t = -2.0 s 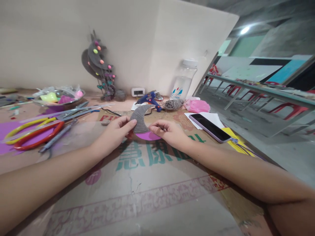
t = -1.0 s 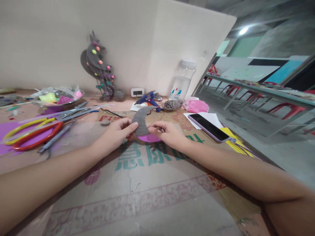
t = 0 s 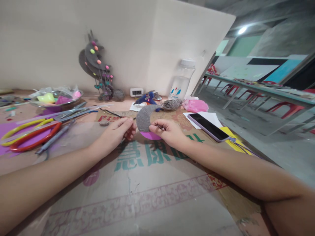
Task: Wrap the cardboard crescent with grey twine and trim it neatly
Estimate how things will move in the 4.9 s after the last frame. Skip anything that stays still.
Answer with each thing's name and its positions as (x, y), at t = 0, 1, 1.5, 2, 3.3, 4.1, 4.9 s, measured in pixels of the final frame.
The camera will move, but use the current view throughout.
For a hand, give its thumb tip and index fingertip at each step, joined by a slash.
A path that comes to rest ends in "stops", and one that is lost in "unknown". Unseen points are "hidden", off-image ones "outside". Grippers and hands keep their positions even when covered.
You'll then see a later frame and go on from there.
purple crescent wrapped in grey twine: (143, 122) (138, 122) stops
right hand: (149, 127)/(152, 133) (150, 133)/(149, 128) (150, 132)/(148, 128) (151, 131)/(148, 126) (150, 134)/(149, 129) stops

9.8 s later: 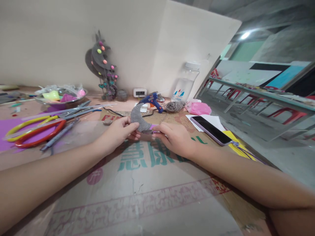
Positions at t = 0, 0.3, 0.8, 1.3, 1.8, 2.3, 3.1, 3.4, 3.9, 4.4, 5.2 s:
right hand: (154, 133)/(154, 130) (154, 134)/(154, 130) (154, 135)/(153, 129) (153, 140)/(151, 130) (154, 138)/(152, 129) (155, 134)/(153, 130) stops

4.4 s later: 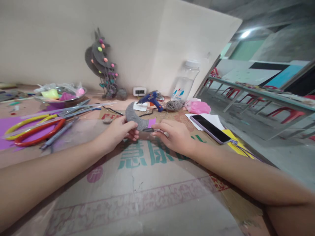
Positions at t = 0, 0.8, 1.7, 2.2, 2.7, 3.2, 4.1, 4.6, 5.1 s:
purple crescent wrapped in grey twine: (135, 119) (135, 118) (138, 118) (137, 118) (140, 122) stops
small metal thread snips: (153, 130) (153, 130) (159, 127) (159, 129) (153, 129) stops
left hand: (140, 125)/(137, 125) (139, 125)/(138, 124) (144, 124)/(139, 128) (141, 122)/(140, 128) (144, 124)/(140, 131) (144, 125)/(141, 131) (145, 125)/(141, 131) (144, 124)/(140, 130) (144, 125)/(143, 130)
right hand: (154, 132)/(153, 128) (155, 133)/(153, 127) (163, 130)/(158, 132) (161, 131)/(156, 129) (157, 132)/(152, 125) stops

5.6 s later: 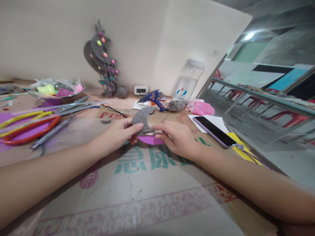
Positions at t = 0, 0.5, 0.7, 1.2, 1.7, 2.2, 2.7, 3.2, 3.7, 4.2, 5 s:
purple crescent wrapped in grey twine: (141, 123) (141, 123) (141, 122) (141, 120) (140, 118) (138, 114) (140, 116) (141, 117) (145, 118) (147, 118) (145, 120)
small metal thread snips: (154, 132) (153, 133) (156, 132) (159, 130) (155, 134) (146, 138) (146, 138) (161, 135) (164, 137) (158, 139) (165, 139)
left hand: (145, 125)/(143, 131) (146, 126)/(143, 132) (146, 125)/(143, 131) (145, 123)/(140, 131) (145, 124)/(143, 130) (142, 120)/(141, 125) (141, 122)/(139, 129) (144, 123)/(143, 130) (147, 126)/(142, 141) (153, 142)/(148, 152) (143, 121)/(140, 132)
right hand: (157, 135)/(153, 128) (156, 135)/(152, 130) (158, 134)/(154, 128) (158, 134)/(155, 125) (159, 138)/(150, 135) (158, 138)/(150, 135) (157, 139)/(150, 136) (159, 133)/(154, 127) (156, 129)/(160, 134) (154, 131)/(159, 133) (155, 134)/(159, 138)

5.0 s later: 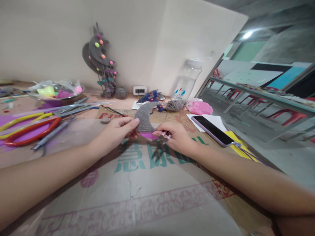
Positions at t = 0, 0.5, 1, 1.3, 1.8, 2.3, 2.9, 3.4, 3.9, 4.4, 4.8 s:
purple crescent wrapped in grey twine: (143, 120) (143, 119) (144, 121) (143, 123) (142, 125) (143, 126) (141, 127) (141, 127) (142, 126) stops
small metal thread snips: (163, 138) (164, 135) (163, 135) (163, 135) (153, 132) (153, 133) (148, 135) (148, 136) (150, 132) stops
left hand: (141, 121)/(139, 132) (144, 126)/(141, 135) (141, 121)/(140, 131) (141, 121)/(140, 131) (140, 123)/(134, 134) (142, 124)/(135, 136) (142, 126)/(133, 137) (142, 127)/(134, 137) (142, 125)/(134, 136) stops
right hand: (154, 134)/(158, 138) (155, 131)/(157, 135) (156, 133)/(156, 137) (154, 132)/(157, 136) (156, 134)/(152, 125) (156, 137)/(151, 126) (154, 137)/(149, 131) (155, 137)/(149, 132) (156, 135)/(151, 128) (155, 134)/(151, 129) (155, 135)/(151, 130)

